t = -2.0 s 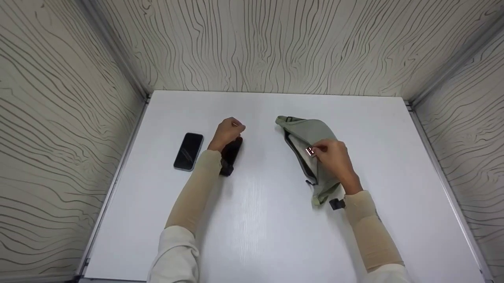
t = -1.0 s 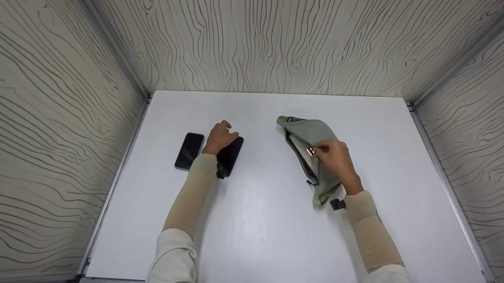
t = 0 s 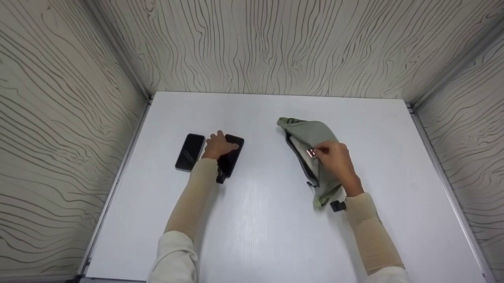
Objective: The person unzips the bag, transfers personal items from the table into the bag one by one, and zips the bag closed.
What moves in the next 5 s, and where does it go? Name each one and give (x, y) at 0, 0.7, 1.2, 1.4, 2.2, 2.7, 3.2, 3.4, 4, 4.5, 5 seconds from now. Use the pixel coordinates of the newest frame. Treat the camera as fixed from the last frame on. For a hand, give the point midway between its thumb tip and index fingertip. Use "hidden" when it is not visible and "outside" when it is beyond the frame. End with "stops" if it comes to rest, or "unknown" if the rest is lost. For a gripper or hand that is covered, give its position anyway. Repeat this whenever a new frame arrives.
left hand: (235, 146) (238, 152) (238, 156) (239, 155) (238, 152) (237, 149) (240, 150) (240, 149) (242, 153) stops

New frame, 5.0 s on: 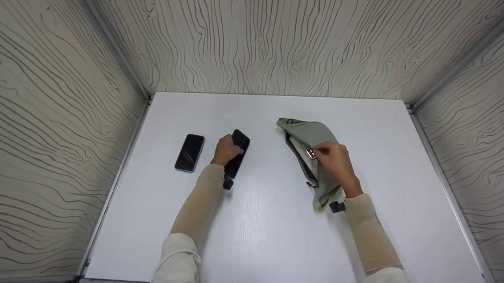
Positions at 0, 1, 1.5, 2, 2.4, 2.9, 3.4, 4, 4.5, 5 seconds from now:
large black smartphone: (237, 154) (241, 152) (242, 153) (245, 152) (249, 152) (252, 152) (255, 152) (259, 152) (262, 152) (265, 152)
left hand: (244, 153) (248, 149) (250, 148) (253, 149) (257, 149) (260, 149) (264, 150) (267, 149) (271, 149) (274, 149)

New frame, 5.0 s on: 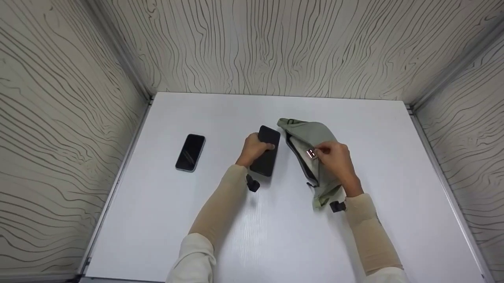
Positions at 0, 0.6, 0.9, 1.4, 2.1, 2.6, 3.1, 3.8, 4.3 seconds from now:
large black smartphone: (265, 152) (269, 153) (272, 152) (276, 153) (282, 155) (284, 157) (287, 158) (291, 157) (294, 156)
left hand: (275, 149) (279, 150) (281, 150) (285, 151) (290, 153) (292, 155) (295, 156) (296, 154) (299, 153)

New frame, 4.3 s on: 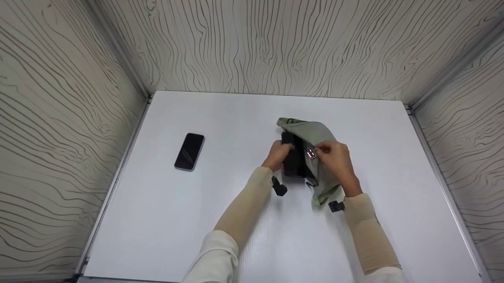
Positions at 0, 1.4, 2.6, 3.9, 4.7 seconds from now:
large black smartphone: (294, 156) (303, 155) (307, 157) stops
left hand: (298, 153) (304, 153) (309, 152) (315, 150) (312, 153)

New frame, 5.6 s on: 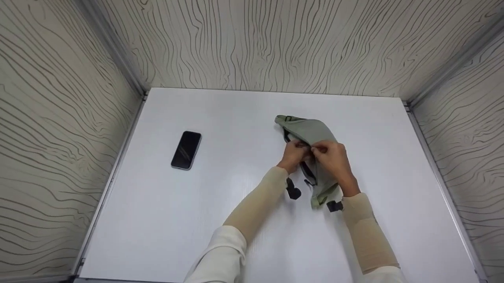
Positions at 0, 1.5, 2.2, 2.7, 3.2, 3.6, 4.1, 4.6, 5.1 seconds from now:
left hand: (315, 153) (315, 155) (312, 158) (309, 154) (304, 150) (299, 146) (292, 139) (286, 132) (279, 129)

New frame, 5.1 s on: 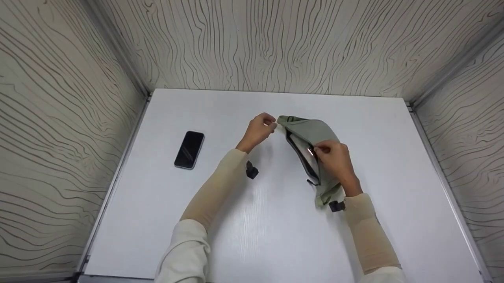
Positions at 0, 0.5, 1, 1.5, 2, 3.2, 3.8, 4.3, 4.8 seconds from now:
left hand: (281, 129) (274, 128) (269, 127) (263, 125) (257, 124) (247, 122) (239, 123) (234, 123) (230, 124)

